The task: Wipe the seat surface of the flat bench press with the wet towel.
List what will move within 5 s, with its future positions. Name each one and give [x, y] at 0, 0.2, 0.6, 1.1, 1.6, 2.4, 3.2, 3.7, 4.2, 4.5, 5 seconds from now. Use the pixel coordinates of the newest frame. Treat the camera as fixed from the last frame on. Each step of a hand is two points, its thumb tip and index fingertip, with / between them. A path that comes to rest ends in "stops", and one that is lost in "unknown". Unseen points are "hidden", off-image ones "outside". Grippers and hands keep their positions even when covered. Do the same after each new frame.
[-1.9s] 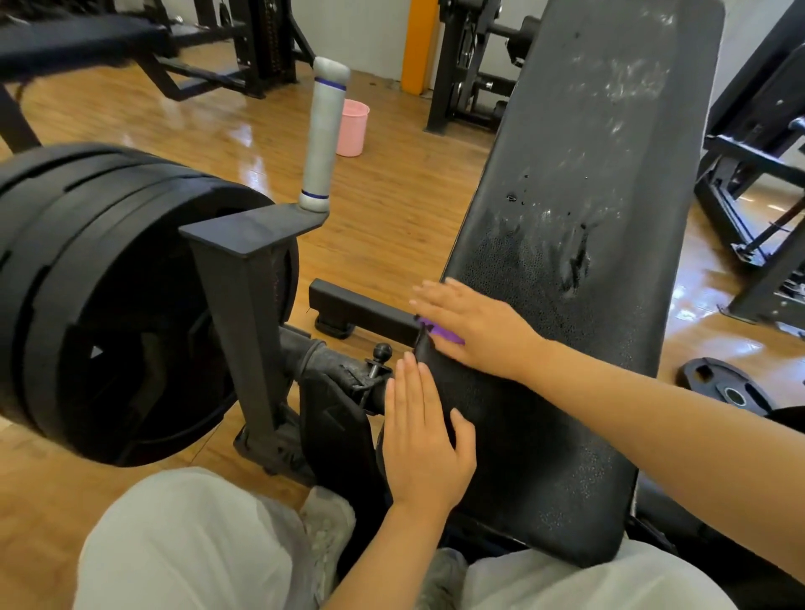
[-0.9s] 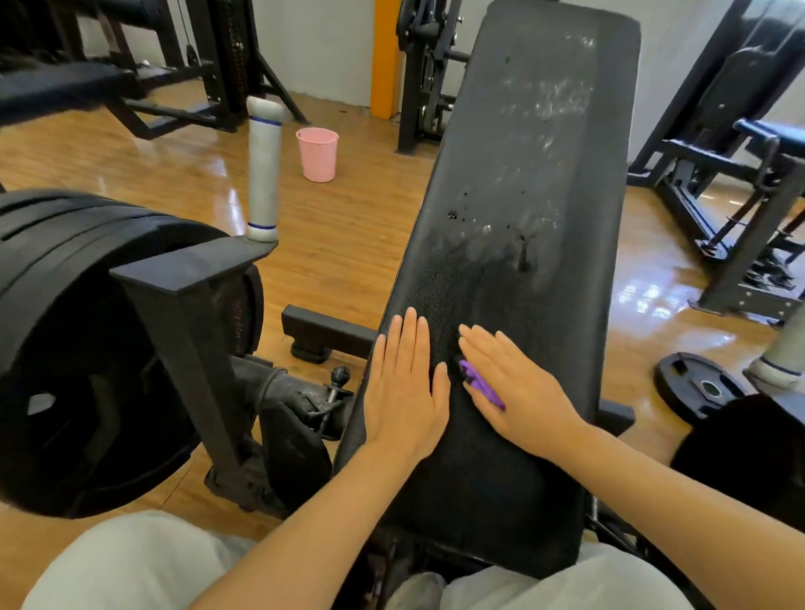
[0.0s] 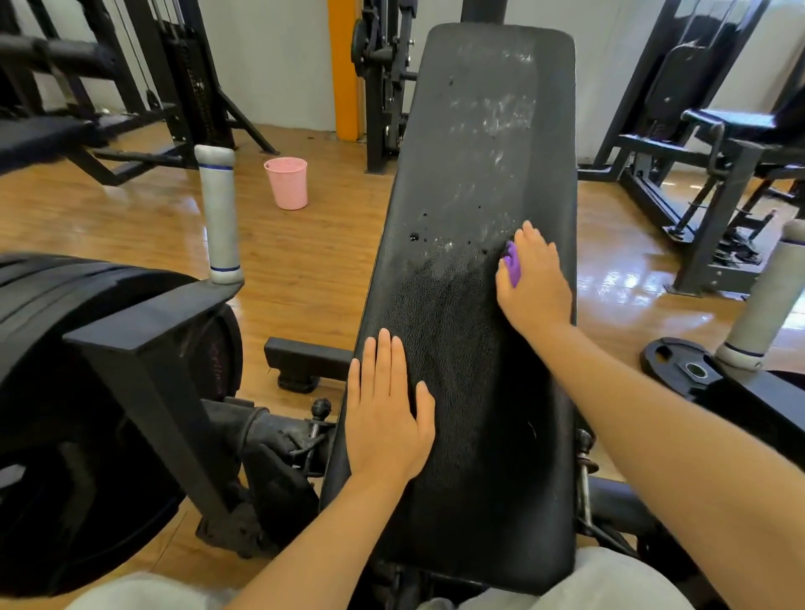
small purple and black towel: [512, 263] [468, 364] [486, 369] [502, 259] [507, 329] hidden [509, 223] [488, 256] [491, 205] [494, 229] [496, 164]
left hand: [415, 383]/[390, 339] [416, 383]/[388, 340] [419, 382]/[402, 337] [431, 367]/[415, 334] [463, 304]/[446, 266] [459, 315]/[443, 271] [461, 317]/[444, 271] [461, 321]/[444, 276] [458, 301]/[448, 272] [455, 188]/[444, 166] [457, 201]/[445, 169]
right hand: [507, 264]/[522, 238] [455, 361]/[462, 318] [480, 368]/[499, 324] [491, 246]/[503, 220] [493, 328]/[497, 289] [488, 307]/[477, 274] [503, 208]/[492, 185] [481, 252]/[482, 222] [493, 199]/[508, 179] [493, 221]/[496, 196] [501, 156]/[510, 141]

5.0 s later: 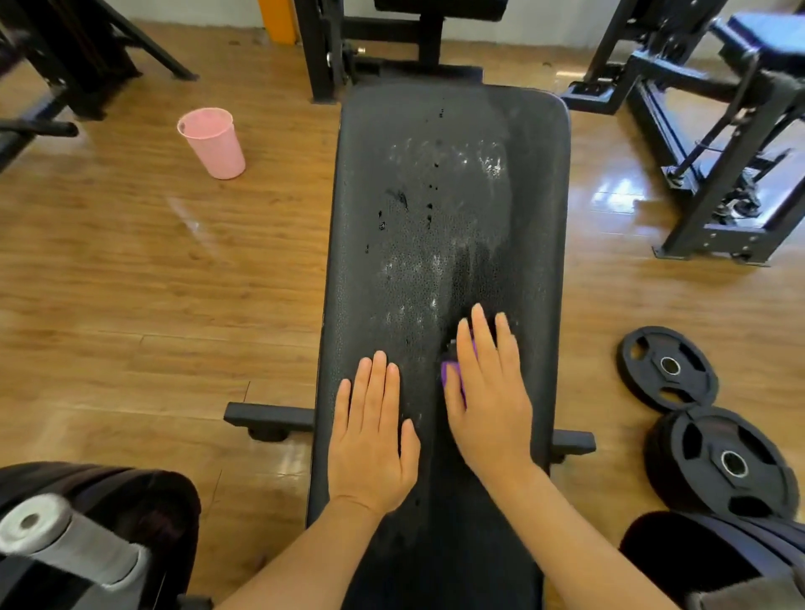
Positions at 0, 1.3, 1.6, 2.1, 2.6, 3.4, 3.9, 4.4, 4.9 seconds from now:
small purple and black towel: [452, 369] [463, 257] [456, 274] [466, 255] [455, 120] [445, 245] [377, 105] [450, 201] [413, 140]
left hand: [403, 416]/[385, 362] [409, 298]/[386, 260] [414, 290]/[388, 243] stops
right hand: [457, 359]/[470, 321] [466, 253]/[478, 211] [459, 262]/[455, 225] [468, 248]/[468, 208] [448, 112]/[478, 71] [446, 239]/[444, 200] [378, 91]/[383, 50] [437, 199]/[417, 165] [403, 142]/[385, 94]

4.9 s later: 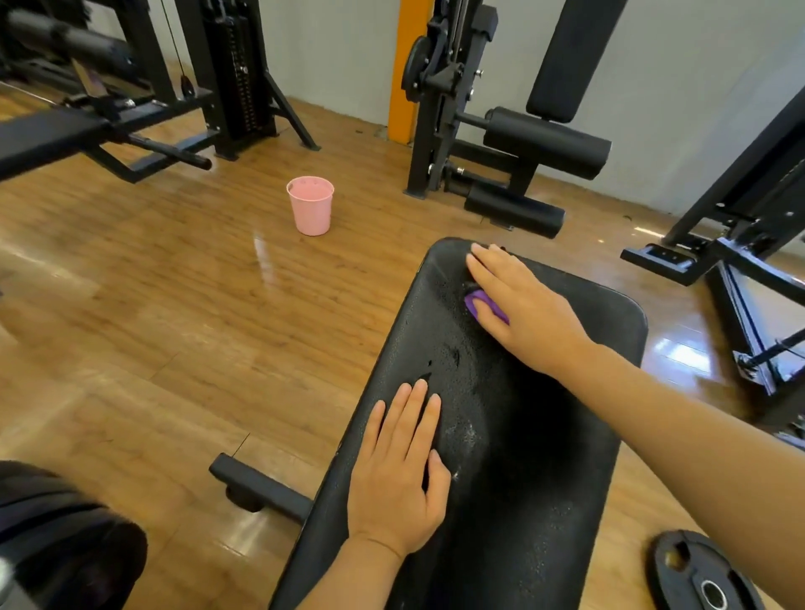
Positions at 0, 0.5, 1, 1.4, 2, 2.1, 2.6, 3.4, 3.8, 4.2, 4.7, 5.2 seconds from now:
small purple and black towel: [484, 303] [432, 256] [503, 408] [428, 284] [458, 336] [460, 346] [445, 361] [504, 384] [499, 464] [430, 559] [436, 506] [445, 483]
left hand: [435, 451]/[433, 395] [436, 461]/[433, 399] [433, 458]/[433, 399] [433, 457]/[432, 396] [436, 460]/[432, 398] [436, 461]/[432, 398] [435, 459]/[430, 398] [434, 457]/[433, 397] [432, 449]/[433, 396] [380, 438]/[402, 391] stops
right hand: [474, 303]/[471, 256] [424, 249]/[431, 212] [490, 400]/[486, 354] [426, 285]/[430, 252] [436, 322]/[467, 274] [442, 328]/[467, 284] [424, 344]/[425, 307] [487, 362]/[495, 319] [470, 444]/[462, 396] [418, 528]/[424, 471] [430, 478]/[442, 424] [443, 462]/[470, 419]

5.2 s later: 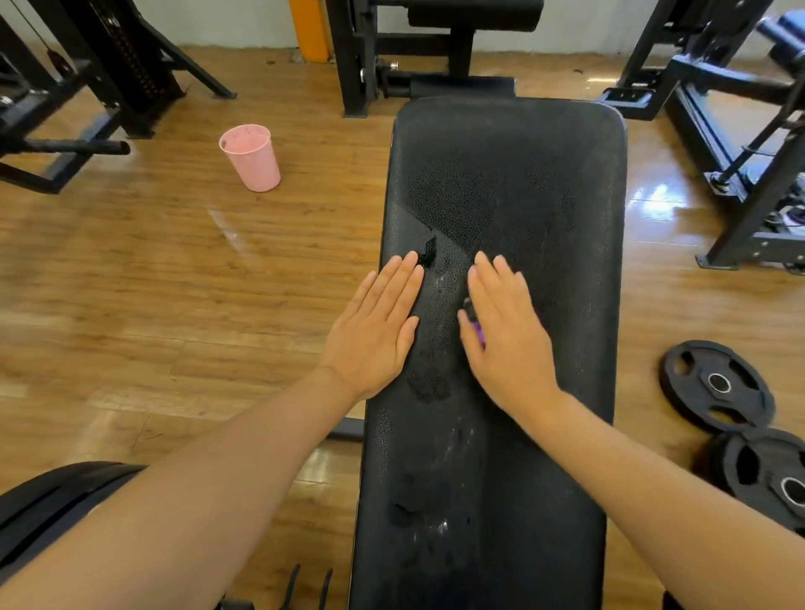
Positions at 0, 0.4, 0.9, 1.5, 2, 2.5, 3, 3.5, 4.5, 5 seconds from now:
small purple and black towel: [477, 327] [485, 229] [446, 385] [464, 419] [461, 458] [454, 265] [471, 195] [427, 237] [445, 320] [409, 253]
left hand: [410, 312]/[411, 266] [412, 311]/[413, 265] [418, 316]/[416, 267] [436, 335]/[415, 266] [437, 340]/[416, 266] [417, 324]/[399, 269] [408, 327]/[393, 274] [408, 330]/[390, 281] [406, 348]/[386, 301] [392, 360]/[384, 259]
right hand: [469, 310]/[482, 266] [488, 235]/[518, 195] [449, 379]/[457, 335] [461, 405]/[492, 364] [456, 443]/[490, 403] [448, 270]/[471, 232] [464, 196]/[484, 155] [421, 240]/[431, 199] [429, 312]/[414, 280] [402, 246]/[411, 203]

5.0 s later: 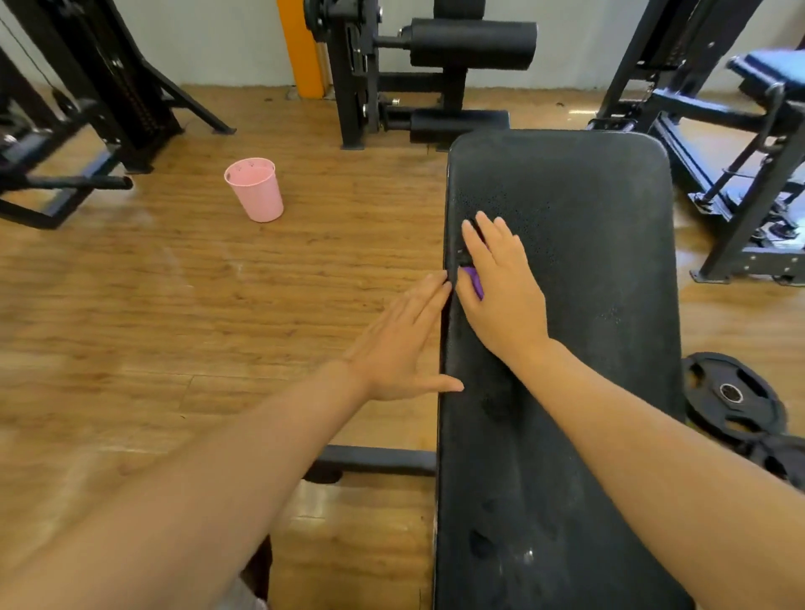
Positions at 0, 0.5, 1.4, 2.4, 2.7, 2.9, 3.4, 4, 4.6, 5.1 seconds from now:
small purple and black towel: [472, 277] [483, 284] [496, 324] [491, 394] [437, 445] [491, 404] [505, 406] [468, 433] [460, 462] [460, 465]
left hand: [466, 383]/[449, 283] [442, 345]/[470, 229] [450, 325]/[469, 232] [496, 294]/[500, 244] [498, 297]/[521, 263] [495, 297]/[520, 262] [492, 305]/[515, 275] [501, 313]/[519, 303] [507, 318]/[521, 303] [506, 318]/[519, 304]
right hand: [466, 270]/[472, 229] [485, 283]/[516, 258] [502, 324]/[532, 294] [469, 371]/[520, 350] [443, 437]/[450, 401] [489, 385]/[514, 356] [503, 386]/[535, 364] [467, 414]/[493, 383] [463, 442]/[472, 403] [469, 458]/[478, 416]

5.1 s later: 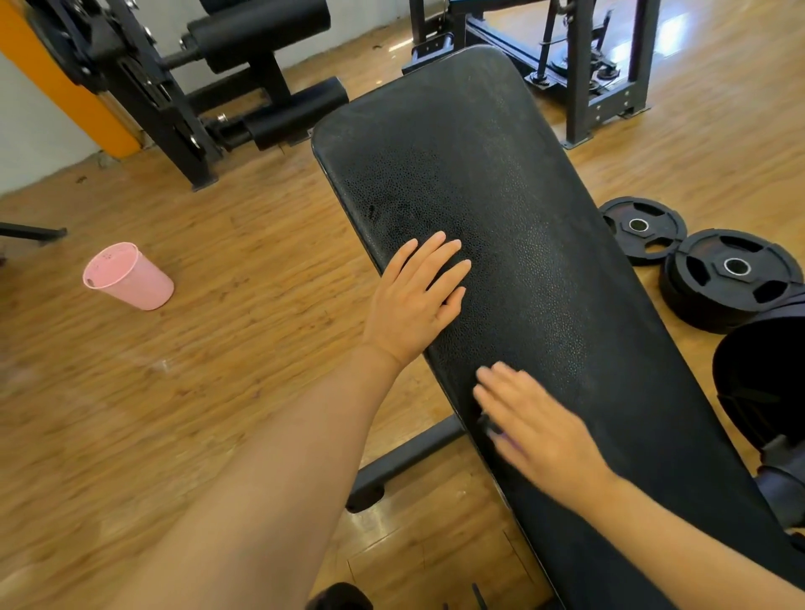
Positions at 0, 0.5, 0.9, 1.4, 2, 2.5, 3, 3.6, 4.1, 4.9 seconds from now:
small purple and black towel: [491, 428] [515, 446] [506, 511] [528, 541] [586, 511] [621, 478] outside [549, 602] outside outside
left hand: [454, 278]/[458, 258] [461, 289]/[456, 258] [503, 324]/[459, 258] [514, 330]/[460, 258] [544, 411]/[521, 350] [543, 411]/[520, 354] [544, 411]/[521, 355] [544, 411]/[521, 355] [552, 417]/[521, 359] [591, 469]/[574, 409]
right hand: [494, 417]/[481, 377] [518, 434]/[496, 398] [511, 506]/[491, 462] [530, 541]/[509, 493] [575, 496]/[580, 448] [609, 463]/[611, 415] outside/[569, 580] [552, 594]/[528, 548] outside/[590, 597] outside/[630, 565]

